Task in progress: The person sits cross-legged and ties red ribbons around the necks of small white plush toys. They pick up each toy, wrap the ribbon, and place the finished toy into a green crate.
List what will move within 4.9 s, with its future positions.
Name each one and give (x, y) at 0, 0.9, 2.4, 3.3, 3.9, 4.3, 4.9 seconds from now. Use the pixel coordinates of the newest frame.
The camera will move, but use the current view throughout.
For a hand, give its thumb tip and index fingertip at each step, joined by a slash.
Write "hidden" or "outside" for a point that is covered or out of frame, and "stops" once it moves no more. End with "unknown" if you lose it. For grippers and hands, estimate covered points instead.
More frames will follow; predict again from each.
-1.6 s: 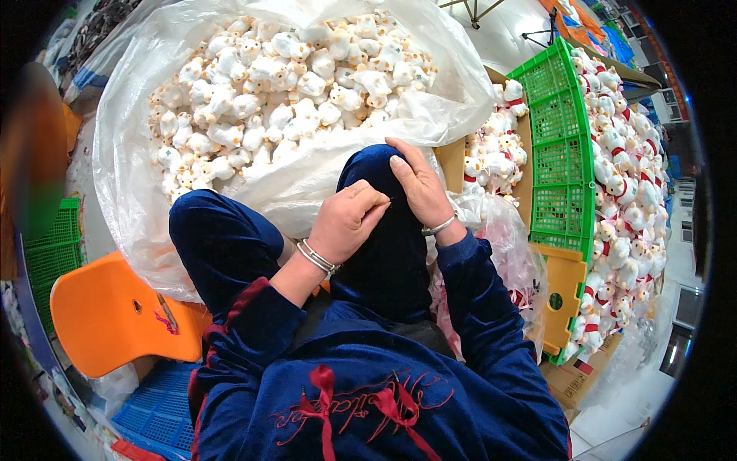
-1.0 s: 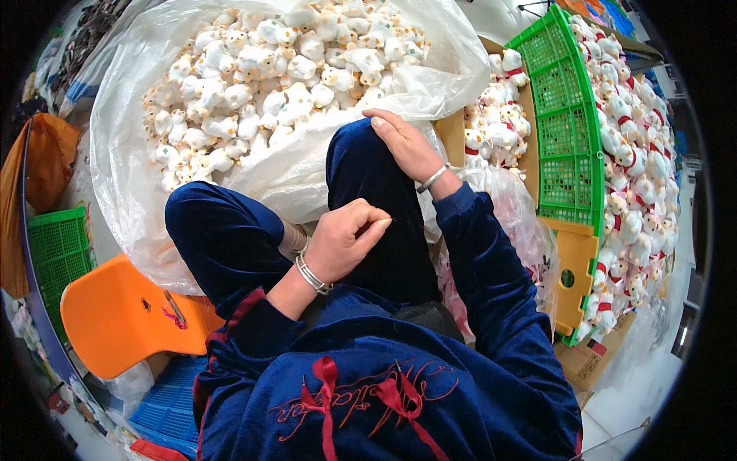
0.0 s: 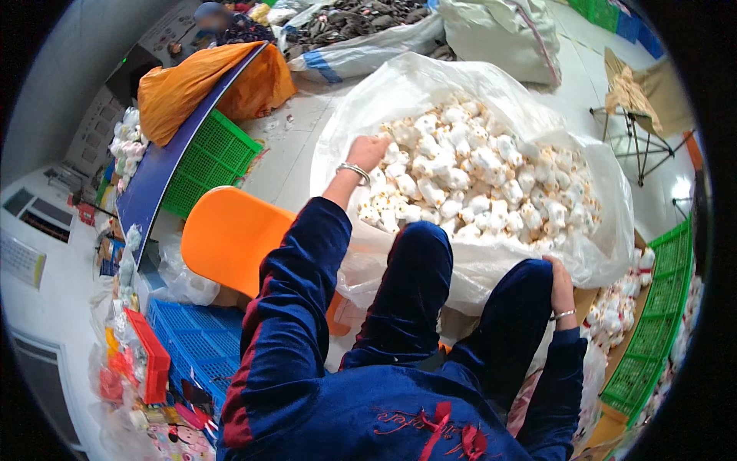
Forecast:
white plush alpaca toy: hidden hidden (573, 220) (556, 273) (551, 322) (486, 350) (480, 310)
white plush alpaca toy: hidden hidden hidden (541, 235) (450, 355) (458, 356) (469, 358)
left hand: (391, 141)/(382, 156) (480, 251)/(478, 251) (452, 239)/(454, 241) (533, 248)/(531, 237) (437, 369)/(465, 350) (469, 342)/(509, 323) (474, 344)/(486, 322)
right hand: (556, 261)/(543, 258) (577, 283)/(584, 264) (562, 212)/(571, 217) (549, 291)/(546, 256) (556, 326)/(547, 302) (506, 323)/(492, 313) (555, 363)/(548, 364)

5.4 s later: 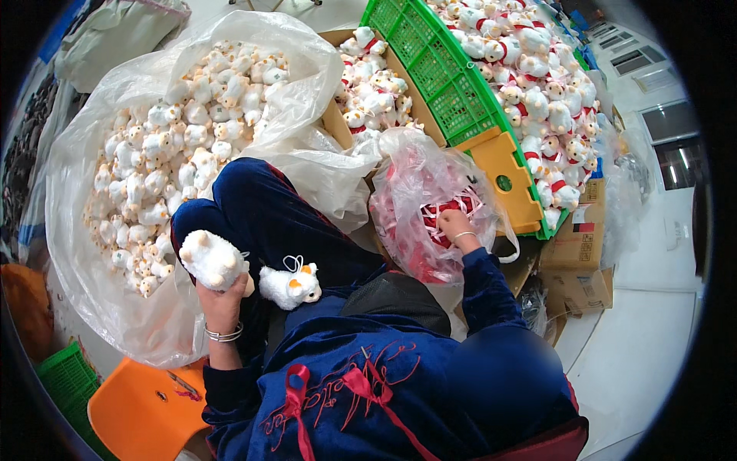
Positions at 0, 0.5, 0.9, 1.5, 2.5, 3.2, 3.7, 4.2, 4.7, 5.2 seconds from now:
white plush alpaca toy: (214, 262) (210, 259) (205, 251) (165, 299) (147, 262) (227, 267) (217, 226) (228, 201) (228, 200) (225, 215)
red ribbon cape with pale ties: (446, 212) (490, 177) (400, 171) (210, 232) (229, 178) (199, 213) (178, 241) (206, 208) (208, 219) (209, 228)
red ribbon cape with pale ties: hidden hidden (368, 180) (227, 293) stops
left hand: (241, 274)/(222, 254) (236, 277)/(217, 252) (228, 286)/(224, 220) (175, 338)/(181, 264) (161, 279)/(148, 249) (220, 270)/(202, 246) (134, 197)/(137, 195) (204, 212)/(209, 221) (223, 236)/(223, 220) (227, 224)/(228, 214)
right hand: (437, 219)/(441, 219) (510, 163)/(503, 167) (461, 154)/(442, 168) (228, 158)/(229, 204) (233, 161)/(233, 165) (217, 215)/(208, 224) (222, 233)/(207, 220) (244, 216)/(206, 187) (233, 211)/(211, 195) (237, 204)/(234, 203)

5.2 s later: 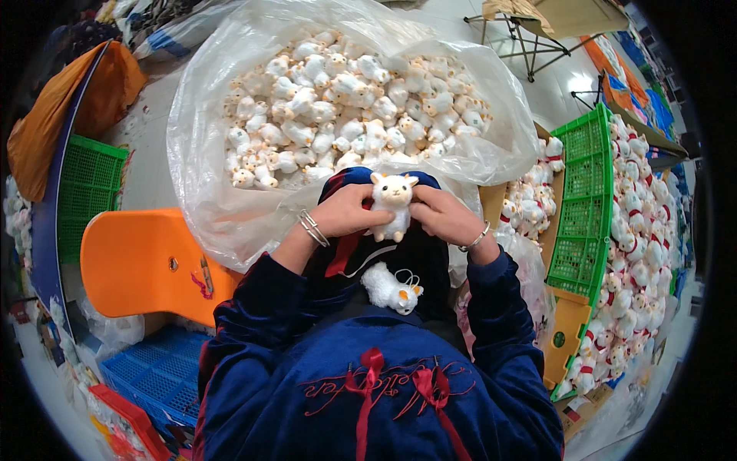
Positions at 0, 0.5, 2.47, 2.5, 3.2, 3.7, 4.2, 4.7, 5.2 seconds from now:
red ribbon cape with pale ties: (371, 202) (377, 206) hidden hidden hidden (391, 197) (397, 195) (413, 192) (406, 197)
left hand: (393, 215)/(391, 205) (393, 218)/(373, 217) (391, 201)/(390, 196) (391, 200)/(390, 195) (403, 203)/(404, 200) (408, 199)/(405, 197) stops
right hand: (411, 208)/(403, 202) (416, 207)/(418, 208) (402, 204)/(404, 197) (402, 205)/(403, 197) (404, 197)/(400, 193) (409, 190)/(410, 181) (428, 189)/(425, 187) (423, 212)/(420, 209) (411, 196)/(411, 188)

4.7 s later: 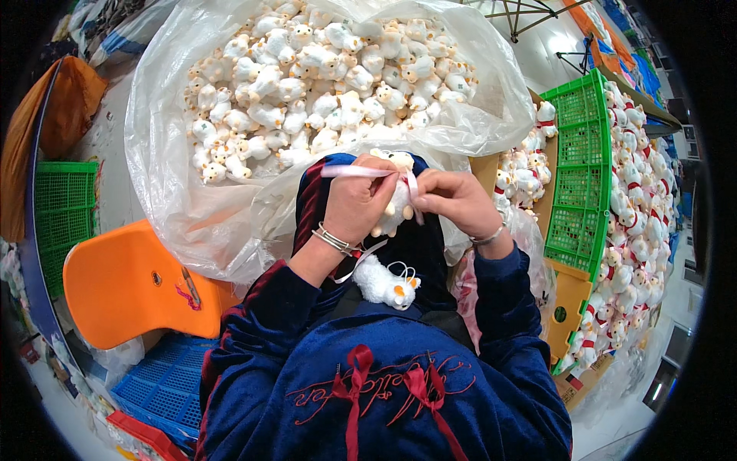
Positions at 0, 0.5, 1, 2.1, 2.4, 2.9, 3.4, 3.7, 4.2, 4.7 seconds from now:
red ribbon cape with pale ties: (402, 179) (394, 184) (404, 184) (385, 190) (391, 189) (399, 185) (413, 185) (418, 188) (418, 184) (423, 183)
left hand: (393, 179)/(393, 173) (397, 184)/(396, 180) (389, 190)/(391, 183) (372, 181)/(389, 194) (390, 193)/(388, 190) (397, 193)/(397, 188) (409, 190)/(408, 183) (409, 189)/(408, 184) (411, 189)/(408, 188) (411, 184)/(411, 182)
right hand: (416, 201)/(411, 198) (399, 182)/(399, 173) (423, 166)/(424, 170) (392, 193)/(394, 185) (400, 190)/(403, 185) (404, 185)/(403, 185) (423, 176)/(416, 184) (428, 185)/(426, 200) (425, 181)/(414, 188) (428, 177)/(420, 181)

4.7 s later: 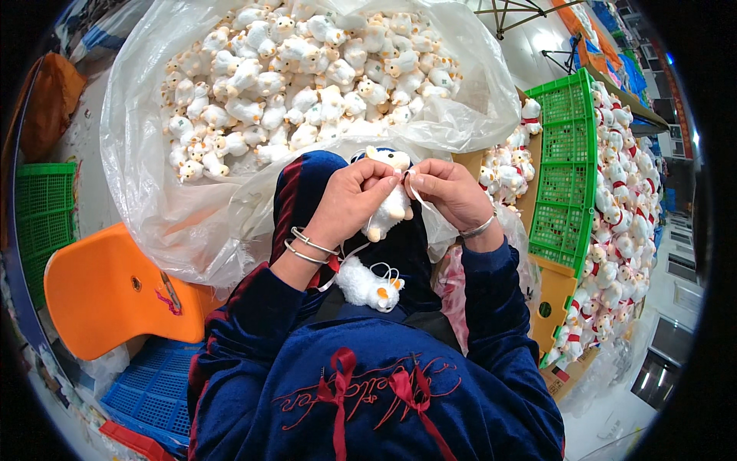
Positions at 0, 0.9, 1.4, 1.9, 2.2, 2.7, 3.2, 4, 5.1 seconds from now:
right hand: (412, 175)/(404, 179) (408, 174)/(412, 172) (408, 184)/(407, 182) (408, 170)/(406, 170) (402, 166)/(402, 169) (394, 183)/(395, 175) (409, 174)/(411, 169) (399, 174)/(400, 170) (399, 187)/(409, 186)

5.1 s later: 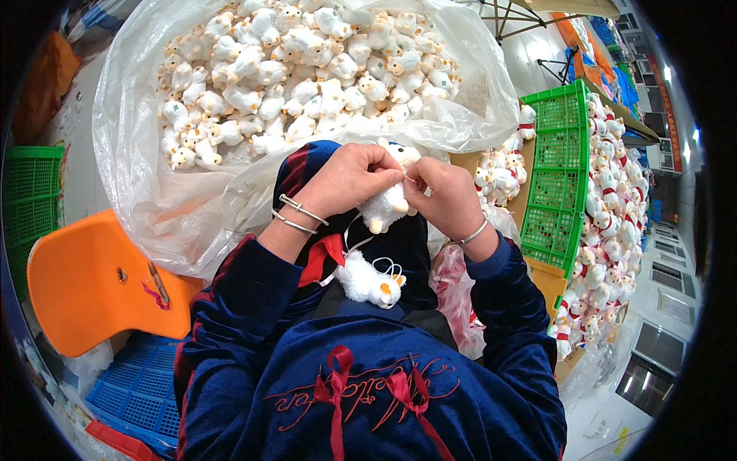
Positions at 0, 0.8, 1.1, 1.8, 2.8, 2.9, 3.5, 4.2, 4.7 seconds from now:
white plush alpaca toy: (388, 190) (388, 196) (392, 196) (392, 194) (394, 194) (393, 195) (388, 199) (373, 187) (377, 187)
red ribbon cape with pale ties: (405, 179) (402, 189) (405, 185) (401, 186) (400, 191) (400, 192) (383, 199) (376, 192) (384, 188)
left hand: (398, 176)/(394, 179) (400, 188)/(395, 183) (398, 185)/(394, 178) (388, 187)/(381, 182) (397, 195)/(379, 189) (396, 195)/(381, 188) (385, 204)/(366, 186) (367, 187)/(352, 193) (367, 186)/(356, 194)
right hand: (406, 182)/(416, 181) (403, 186)/(407, 181) (405, 186)/(410, 180) (406, 190)/(415, 187) (427, 206)/(431, 201) (421, 249)/(422, 242) (409, 212)/(412, 202) (397, 183)/(392, 181) (397, 204)/(401, 197)

